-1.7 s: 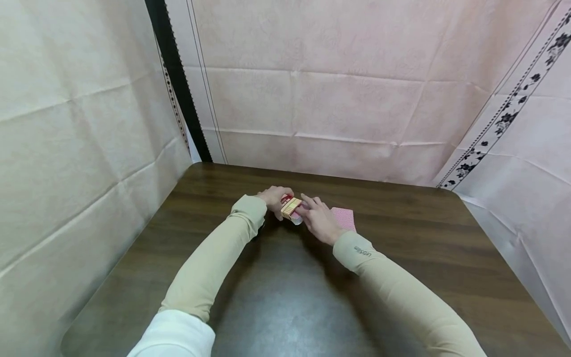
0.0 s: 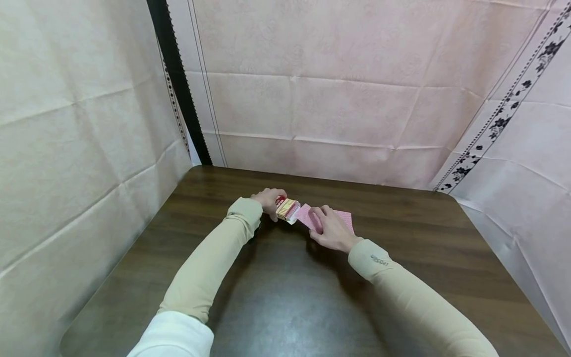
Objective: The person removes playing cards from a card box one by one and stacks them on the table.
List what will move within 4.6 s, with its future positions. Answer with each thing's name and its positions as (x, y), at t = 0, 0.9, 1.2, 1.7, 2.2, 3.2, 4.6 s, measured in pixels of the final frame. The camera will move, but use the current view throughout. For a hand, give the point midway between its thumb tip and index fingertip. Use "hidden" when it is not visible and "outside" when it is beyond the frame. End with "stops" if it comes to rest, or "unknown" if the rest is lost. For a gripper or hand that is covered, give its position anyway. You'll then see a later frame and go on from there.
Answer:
pink-backed playing card: (309, 217) (340, 216) (339, 219) stops
right hand: (307, 221) (335, 219) (334, 222) (324, 211) (296, 219) (291, 226) (291, 222)

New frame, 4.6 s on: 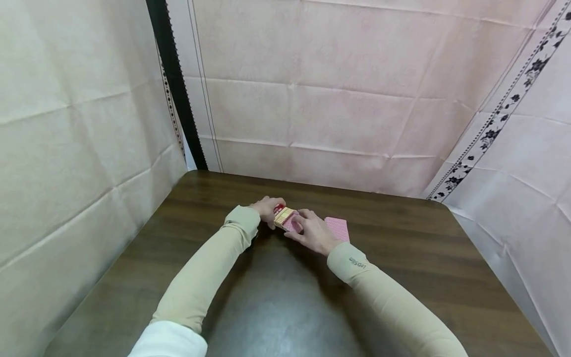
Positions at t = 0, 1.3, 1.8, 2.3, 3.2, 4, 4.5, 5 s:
pink-backed playing card: (294, 223) (336, 228) (343, 229) (343, 229) (343, 229) hidden hidden hidden
pink-backed playing card: hidden hidden hidden hidden (295, 224) (315, 218) (336, 221) (333, 227)
right hand: (287, 230) (332, 229) (306, 222) (291, 228) (292, 229) (313, 222) (333, 222) (331, 227)

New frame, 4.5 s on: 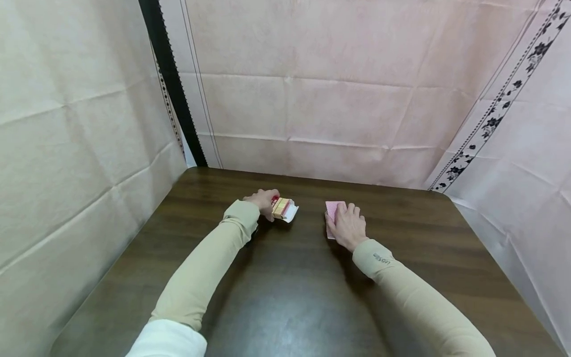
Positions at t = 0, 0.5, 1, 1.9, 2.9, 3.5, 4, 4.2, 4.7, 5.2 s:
pink-backed playing card: hidden hidden hidden (293, 215) (300, 216) (334, 214) (333, 218) stops
right hand: (331, 214) (330, 220) (304, 213) (293, 215) (303, 222) (331, 216) (330, 220) (330, 222) (330, 217) (294, 214)

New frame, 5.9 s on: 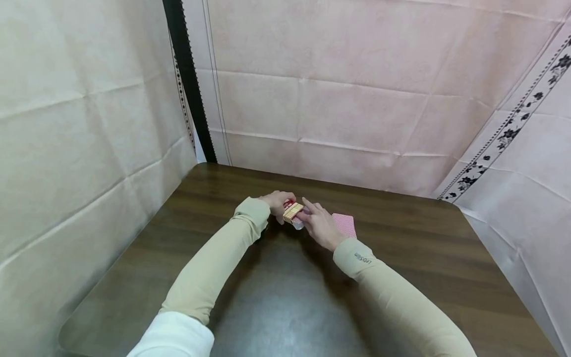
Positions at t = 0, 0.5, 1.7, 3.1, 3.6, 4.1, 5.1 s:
pink-backed playing card: (299, 217) (299, 219) (341, 221) (346, 225) (346, 225) (346, 225) hidden
pink-backed playing card: hidden hidden hidden hidden (298, 220) (299, 219) (338, 217)
right hand: (296, 219) (295, 223) (339, 222) (298, 221) (296, 217) (294, 226) (332, 219)

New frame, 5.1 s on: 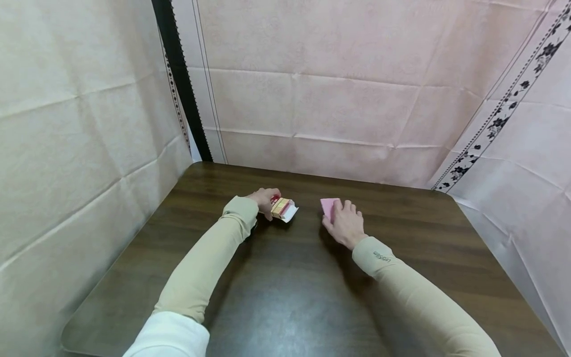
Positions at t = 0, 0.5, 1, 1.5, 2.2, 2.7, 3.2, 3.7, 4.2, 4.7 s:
pink-backed playing card: (331, 209) (336, 215) (341, 217) (341, 217) (341, 217) (341, 217) (341, 217) hidden hidden hidden
pink-backed playing card: hidden hidden hidden hidden (293, 215) (297, 215) (302, 217) (334, 205) (338, 216) hidden
right hand: (328, 212) (334, 218) (332, 216) (300, 211) (292, 215) (293, 221) (304, 221) (330, 210) (335, 219) (324, 213)

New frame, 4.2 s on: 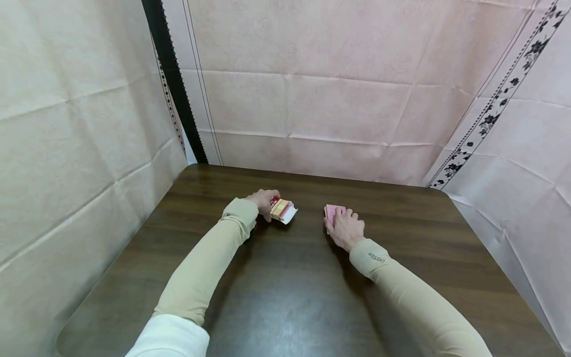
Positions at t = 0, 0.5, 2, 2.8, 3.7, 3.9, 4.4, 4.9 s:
pink-backed playing card: hidden hidden (290, 211) (296, 214) (333, 216) stops
left hand: (274, 209) (276, 209) (281, 211) (277, 208) (272, 211) (273, 212) (276, 211) (285, 212)
right hand: (331, 218) (319, 212) (291, 211) (295, 219) (330, 218) (329, 220) (324, 214) (294, 219)

